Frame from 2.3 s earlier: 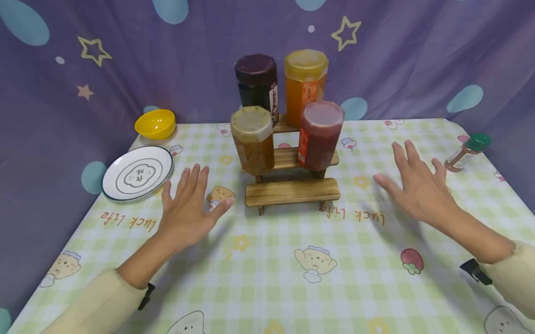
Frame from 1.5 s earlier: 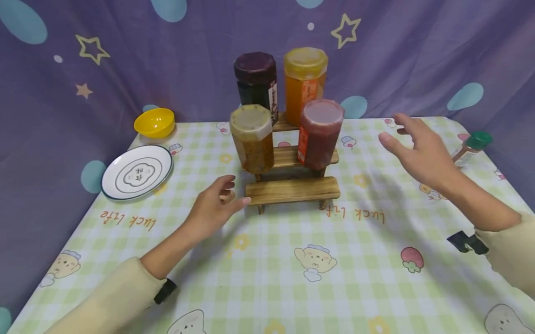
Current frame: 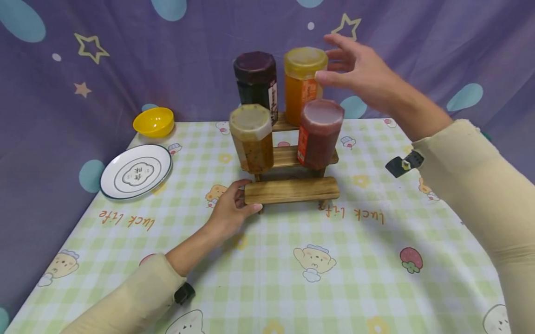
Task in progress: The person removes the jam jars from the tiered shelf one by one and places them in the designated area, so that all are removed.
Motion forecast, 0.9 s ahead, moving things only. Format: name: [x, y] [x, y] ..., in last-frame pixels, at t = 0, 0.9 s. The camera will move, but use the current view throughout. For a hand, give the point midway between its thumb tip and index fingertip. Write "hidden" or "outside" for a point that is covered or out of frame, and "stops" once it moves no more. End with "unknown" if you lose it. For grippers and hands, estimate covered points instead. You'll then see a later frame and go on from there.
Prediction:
right hand: [314, 57] [296, 66]

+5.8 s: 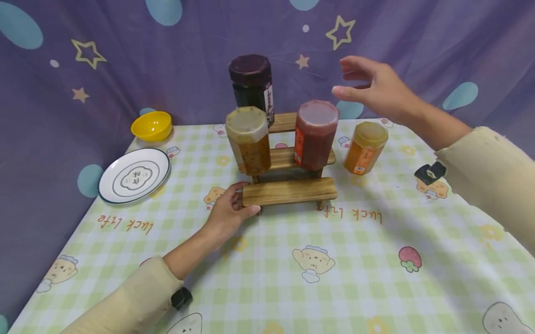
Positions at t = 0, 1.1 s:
right hand: [330, 76] [262, 63]

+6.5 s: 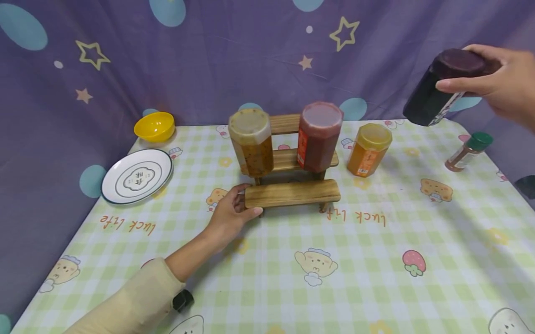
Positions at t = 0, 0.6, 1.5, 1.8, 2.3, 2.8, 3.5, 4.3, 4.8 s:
dark purple jam jar: [441, 87] [443, 109] [424, 143] [420, 149] stops
right hand: [441, 77] [442, 97] [418, 131] [416, 138] [416, 143] [426, 122] [386, 103] [311, 120] [308, 122]

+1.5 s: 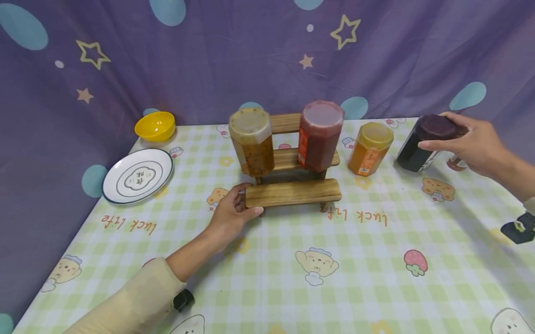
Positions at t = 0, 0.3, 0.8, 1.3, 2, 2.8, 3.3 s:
right hand: [420, 130] [417, 137] [418, 143] [428, 121] [387, 102] [312, 119] [308, 122]

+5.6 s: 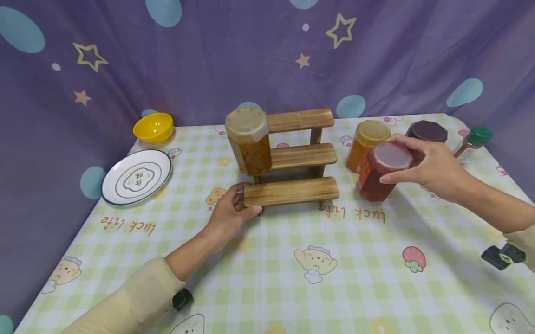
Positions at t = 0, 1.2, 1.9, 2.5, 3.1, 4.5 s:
red jam jar: [383, 172] [374, 180] stops
amber passion fruit jam jar: [248, 141] [248, 141] [248, 141] [248, 141] [249, 141] [322, 127]
right hand: [379, 160] [380, 160] [344, 124] [267, 108] [232, 129] [304, 113]

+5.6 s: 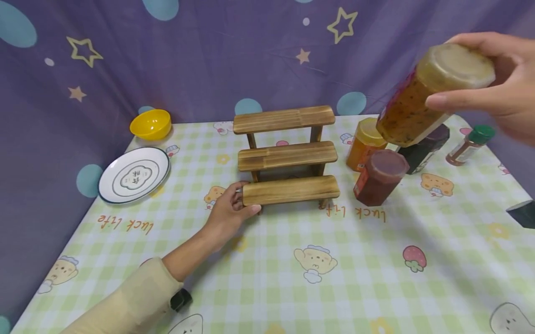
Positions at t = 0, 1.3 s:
amber passion fruit jam jar: [431, 95] [444, 169]
right hand: [429, 76] [444, 149]

